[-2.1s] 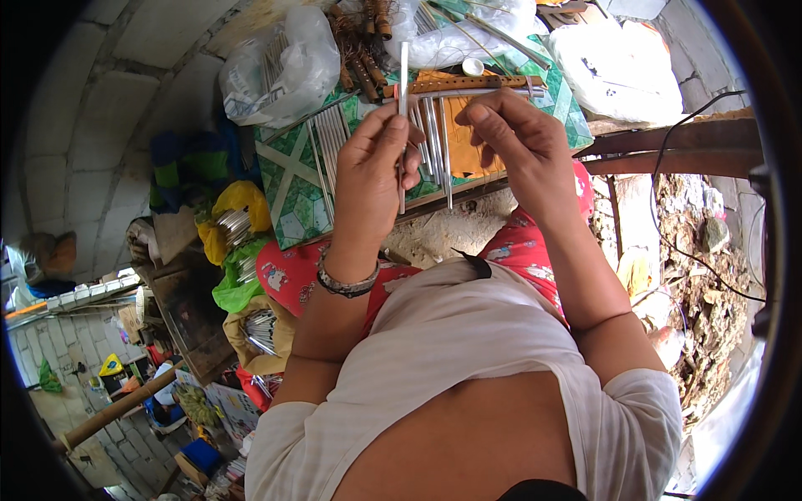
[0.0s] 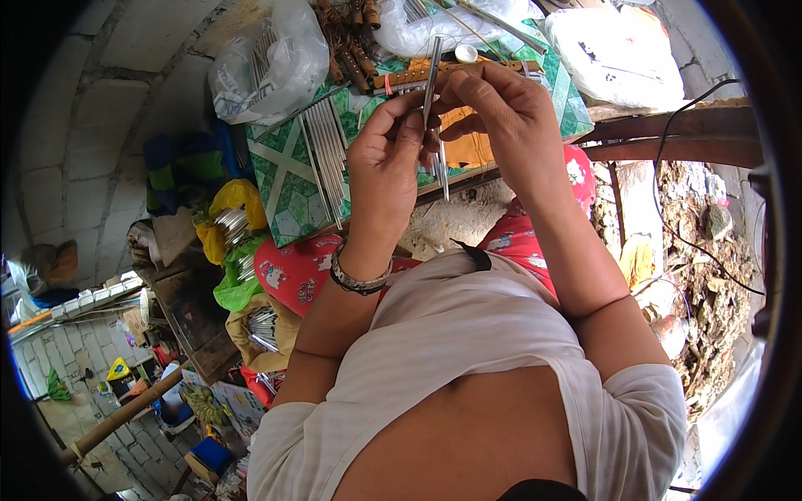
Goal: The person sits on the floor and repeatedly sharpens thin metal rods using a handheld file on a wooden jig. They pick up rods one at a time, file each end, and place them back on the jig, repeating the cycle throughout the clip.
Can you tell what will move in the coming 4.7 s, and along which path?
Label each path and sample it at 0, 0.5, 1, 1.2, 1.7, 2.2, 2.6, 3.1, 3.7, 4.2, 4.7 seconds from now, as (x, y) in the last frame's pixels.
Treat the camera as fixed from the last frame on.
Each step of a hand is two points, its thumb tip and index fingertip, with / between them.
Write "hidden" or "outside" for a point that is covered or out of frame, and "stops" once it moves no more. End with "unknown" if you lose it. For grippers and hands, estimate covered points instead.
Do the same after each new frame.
short silver metal tube: (429, 98) (426, 100) (440, 117) (439, 134) (443, 129) (447, 108) (449, 102) hidden hidden hidden hidden
perforated wooden jig with metal bar: (420, 78) (420, 78) (420, 78) (420, 78) (420, 78) (428, 77) (430, 74) (437, 72) (434, 69) (449, 75) (449, 75)
left hand: (416, 111)/(428, 94) (417, 115)/(420, 94) (423, 137)/(430, 119) (429, 153)/(429, 137) (444, 155)/(435, 145) (462, 143)/(453, 141) (459, 139)/(455, 132) (461, 121)/(448, 87) (462, 120)/(450, 80) (466, 119)/(449, 79) (470, 121)/(451, 81)
right hand: (459, 73)/(440, 91) (449, 75)/(440, 77) (452, 96)/(446, 101) (451, 93)/(443, 92) (520, 98)/(522, 105) (478, 72)/(488, 69) (452, 53)/(457, 49) (451, 52)/(458, 47) (449, 51)/(450, 45) outside (481, 17)/(487, 6)

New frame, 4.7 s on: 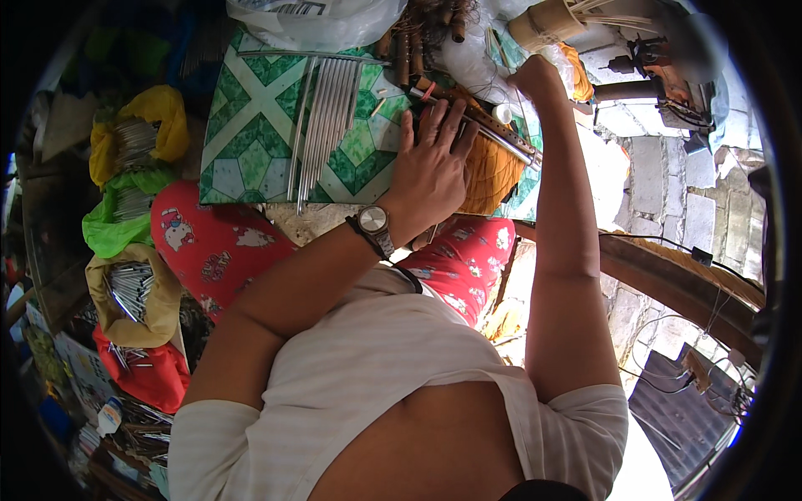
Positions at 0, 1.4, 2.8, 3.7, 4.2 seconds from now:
thin bamboo stick: hidden (522, 204) (565, 125) (544, 53) hidden
right hand: (511, 82)/(519, 76) (492, 138)/(489, 132) (490, 115)/(487, 113) (536, 98)/(532, 94) (551, 73)/(550, 70)

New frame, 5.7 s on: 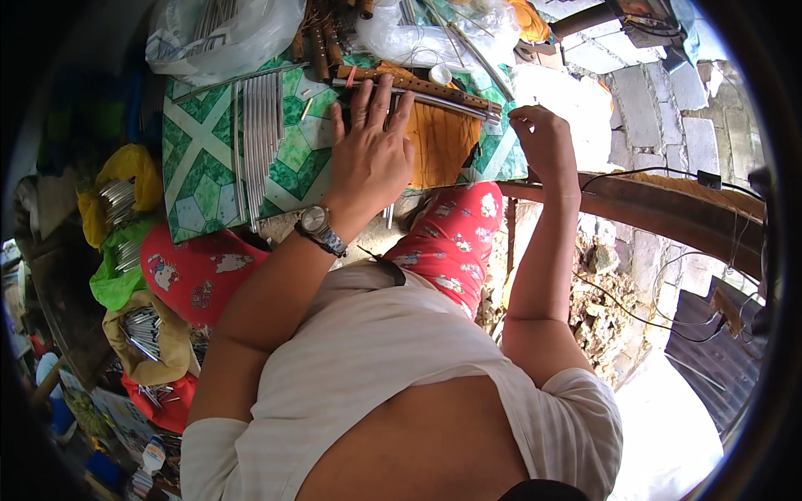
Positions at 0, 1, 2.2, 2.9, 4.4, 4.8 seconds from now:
right hand: (512, 119)/(509, 115) outside (509, 135)/(505, 125) (511, 140)/(507, 133) (472, 72)/(475, 69) (456, 70)/(456, 64)

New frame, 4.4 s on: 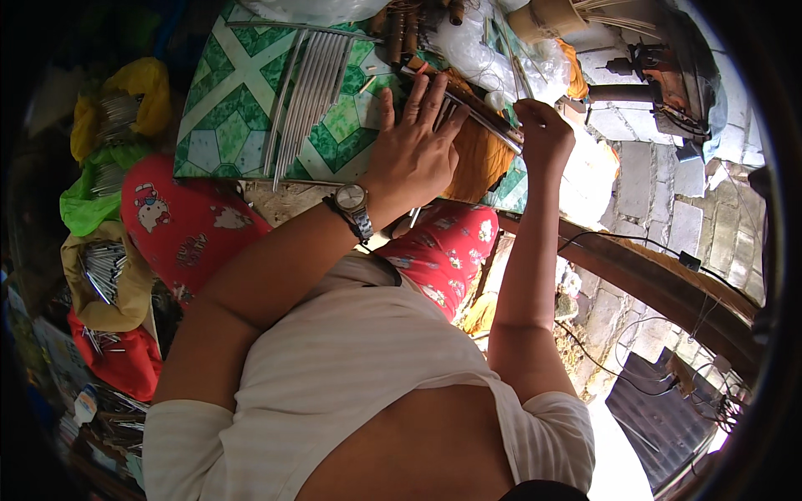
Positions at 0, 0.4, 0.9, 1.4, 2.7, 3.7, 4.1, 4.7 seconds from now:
right hand: (519, 107)/(521, 105) (504, 100)/(505, 94) (503, 99)/(503, 94) (512, 93)/(509, 91) (476, 104)/(478, 100) (483, 99)/(480, 94) (475, 99)/(476, 95) (515, 92)/(515, 86)

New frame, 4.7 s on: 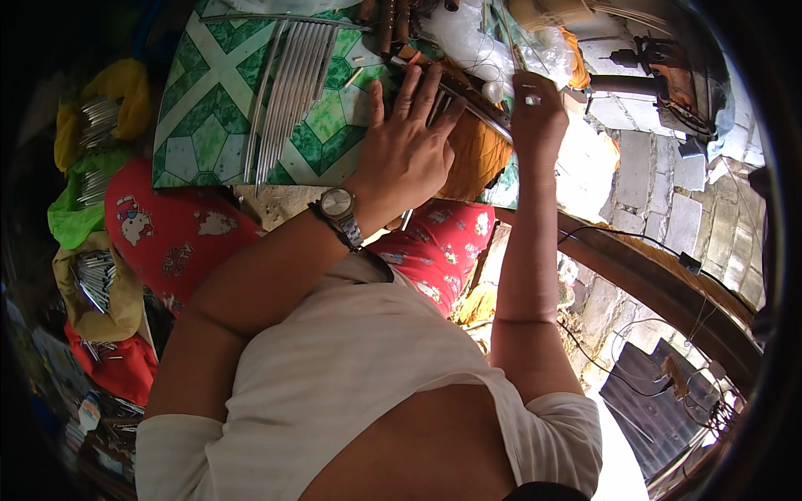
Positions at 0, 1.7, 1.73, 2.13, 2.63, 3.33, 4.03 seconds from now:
long metal file: hidden (494, 85) (511, 88) (484, 91) (506, 89) (487, 129) (502, 133)
right hand: (515, 82)/(516, 76) (484, 171)/(495, 137) (485, 172)/(497, 138) (475, 168)/(492, 135) (476, 171)/(497, 140) (474, 179)/(487, 153) (456, 181)/(471, 150)

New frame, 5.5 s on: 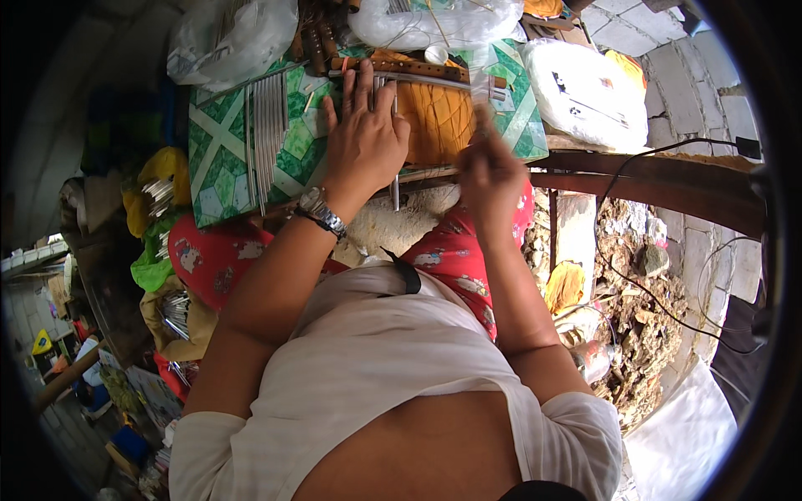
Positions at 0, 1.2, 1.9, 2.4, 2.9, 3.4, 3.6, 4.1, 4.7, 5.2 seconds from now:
perforated wooden jig with metal bar: (422, 73) (422, 73) (422, 73) (422, 73) (422, 73) (407, 67) (407, 69) (404, 69) (411, 74) (411, 74)
long metal file: (480, 83) (418, 90) outside (437, 26) stops
left hand: (395, 113)/(386, 83) (396, 118)/(386, 88) (380, 106)/(367, 78) (297, 101)/(295, 95) (392, 106)/(387, 89) (398, 147)/(402, 109) (399, 145)/(399, 105) (388, 150)/(393, 109) (375, 152)/(377, 128) (407, 181)/(400, 183)
right hand: (450, 151)/(453, 119) (447, 160)/(445, 129) (440, 32)/(455, 18) outside (474, 67)/(475, 56) (449, 86)/(445, 66) (446, 81)/(443, 64) (443, 80)/(449, 70) (414, 183)/(426, 179) (412, 214)/(409, 199)

